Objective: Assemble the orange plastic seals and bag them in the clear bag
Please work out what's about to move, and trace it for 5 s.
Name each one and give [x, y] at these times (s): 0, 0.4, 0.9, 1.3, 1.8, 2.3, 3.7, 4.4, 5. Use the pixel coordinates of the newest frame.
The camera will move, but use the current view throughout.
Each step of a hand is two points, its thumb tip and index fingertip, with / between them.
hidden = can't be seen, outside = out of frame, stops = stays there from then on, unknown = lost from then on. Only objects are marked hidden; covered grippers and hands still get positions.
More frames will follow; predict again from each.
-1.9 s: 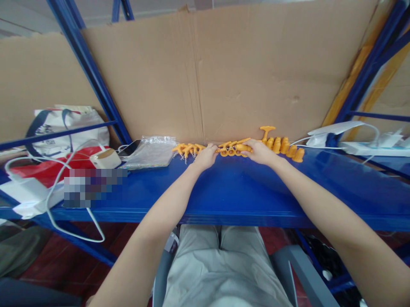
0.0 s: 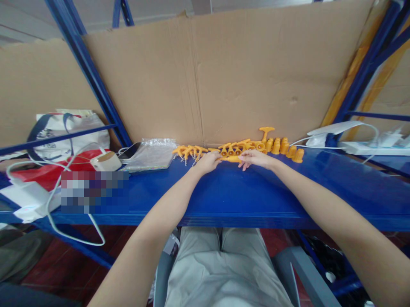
orange T-handle screw piece: [220, 159] [220, 158] [221, 157] [221, 157] [221, 156] [223, 157] [244, 141] stops
orange plastic sleeve: [234, 159] [235, 155] [234, 156] [235, 155] [235, 156] [237, 156] [248, 148] hidden hidden
left hand: [219, 161]/[222, 162] [221, 160]/[222, 161] [222, 159]/[223, 160] [224, 158]/[224, 160] [223, 158]/[223, 158] [225, 159]/[225, 159] [205, 161]/[209, 159] [207, 160]/[206, 159] [204, 147]/[206, 142]
right hand: [234, 158]/[238, 161] [234, 157]/[236, 154] [235, 155]/[237, 156] [239, 159]/[237, 152] [236, 155]/[238, 159] [238, 147]/[241, 161] [246, 154]/[238, 144] [271, 148]/[270, 142] [274, 149]/[273, 144]

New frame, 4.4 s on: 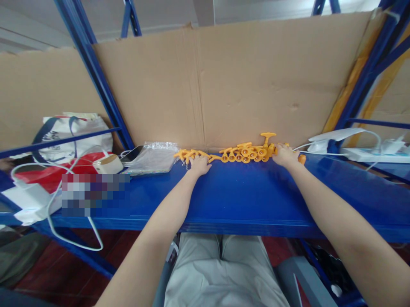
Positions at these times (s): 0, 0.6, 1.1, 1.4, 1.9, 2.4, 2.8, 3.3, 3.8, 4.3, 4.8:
orange plastic sleeve: hidden [279, 153] [277, 158] [277, 158] [273, 163] [256, 151] [244, 153] [245, 154] [244, 157] stops
left hand: [208, 164]/[208, 163] [206, 151]/[208, 147] [208, 150]/[209, 143] [212, 159]/[212, 154] [213, 162]/[213, 163] [214, 157]/[219, 156] [216, 158]/[220, 158] [216, 159]/[220, 158] [215, 161]/[219, 160] [215, 163]/[218, 163] [216, 163]/[219, 164]
right hand: [273, 153]/[271, 147] [275, 155]/[274, 149] [280, 153]/[275, 152] [276, 154]/[274, 154] [265, 165]/[270, 164] [256, 155]/[251, 149] [238, 156]/[232, 151] [245, 157]/[240, 152] [244, 160]/[238, 155] [246, 164]/[239, 159] [245, 163]/[239, 159]

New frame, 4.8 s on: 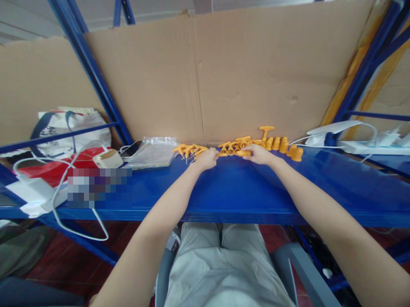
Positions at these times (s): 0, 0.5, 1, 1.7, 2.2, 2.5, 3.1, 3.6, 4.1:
orange plastic sleeve: [244, 153] [243, 153] [236, 153] stops
right hand: [244, 157]/[238, 153] [243, 157]/[237, 153] [236, 156]/[229, 152] [236, 150]/[234, 150] [236, 157]/[236, 151] [235, 147]/[240, 158] [238, 156]/[236, 151] [237, 154]/[236, 148] [236, 150]/[240, 156]

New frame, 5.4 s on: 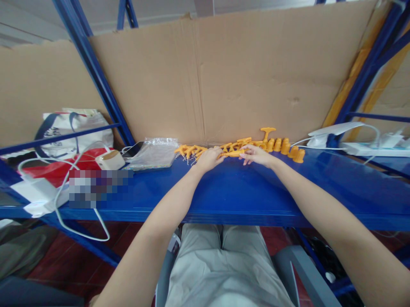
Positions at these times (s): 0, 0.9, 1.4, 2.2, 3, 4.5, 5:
orange T-handle screw piece: [222, 154] [223, 154] [222, 154] [223, 154] [225, 153] [254, 135] [253, 140]
orange plastic sleeve: [236, 153] [236, 154] [237, 152] [237, 153] [239, 153] [264, 141] [260, 145]
left hand: [223, 156]/[222, 157] [223, 156]/[222, 156] [223, 155]/[222, 155] [225, 155]/[223, 155] [225, 154]/[223, 154] [204, 160]/[206, 156] [201, 160]/[204, 155]
right hand: [237, 155]/[239, 152] [236, 151]/[240, 156] [237, 155]/[238, 151] [237, 145]/[242, 157] [240, 146]/[241, 156] [255, 143]/[261, 138] [255, 146]/[259, 139]

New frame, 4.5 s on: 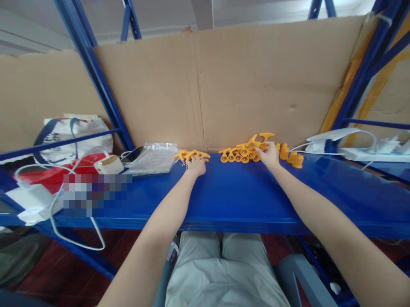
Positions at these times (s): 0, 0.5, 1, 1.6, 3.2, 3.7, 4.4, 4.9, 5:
orange T-handle screw piece: [203, 155] [203, 155] [203, 156] [206, 156] [209, 159] [213, 166] [215, 156] [214, 159] [215, 159]
orange plastic sleeve: hidden hidden hidden hidden [274, 157] [272, 158] [244, 152] [241, 159] [240, 160]
left hand: [204, 165]/[205, 161] [200, 165]/[203, 160] [200, 164]/[203, 160] [204, 159]/[207, 158] [209, 155]/[211, 155] [213, 166]/[213, 169] [213, 158]/[216, 158] stops
right hand: [254, 148]/[260, 143] [254, 151]/[258, 144] [256, 151]/[258, 147] [261, 148]/[258, 149] [270, 161]/[271, 157] [268, 161]/[270, 157] [246, 155]/[241, 152] [242, 161]/[236, 160] [240, 162]/[235, 161]

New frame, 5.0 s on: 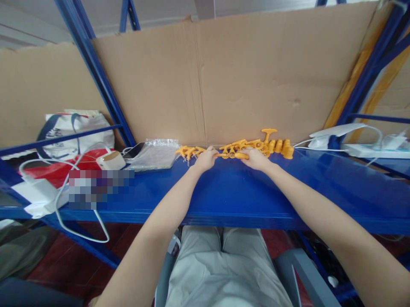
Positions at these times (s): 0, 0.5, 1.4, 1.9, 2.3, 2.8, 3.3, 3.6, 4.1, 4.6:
left hand: [216, 157]/[220, 156] [222, 158]/[226, 158] stops
right hand: [242, 158]/[237, 157] [238, 159]/[231, 153] [239, 160]/[235, 146] [240, 152]/[239, 152] [241, 155]/[238, 150] [240, 150]/[241, 155] [239, 150]/[242, 158] [239, 153]/[240, 154] [238, 147]/[242, 158] [238, 153]/[240, 155]

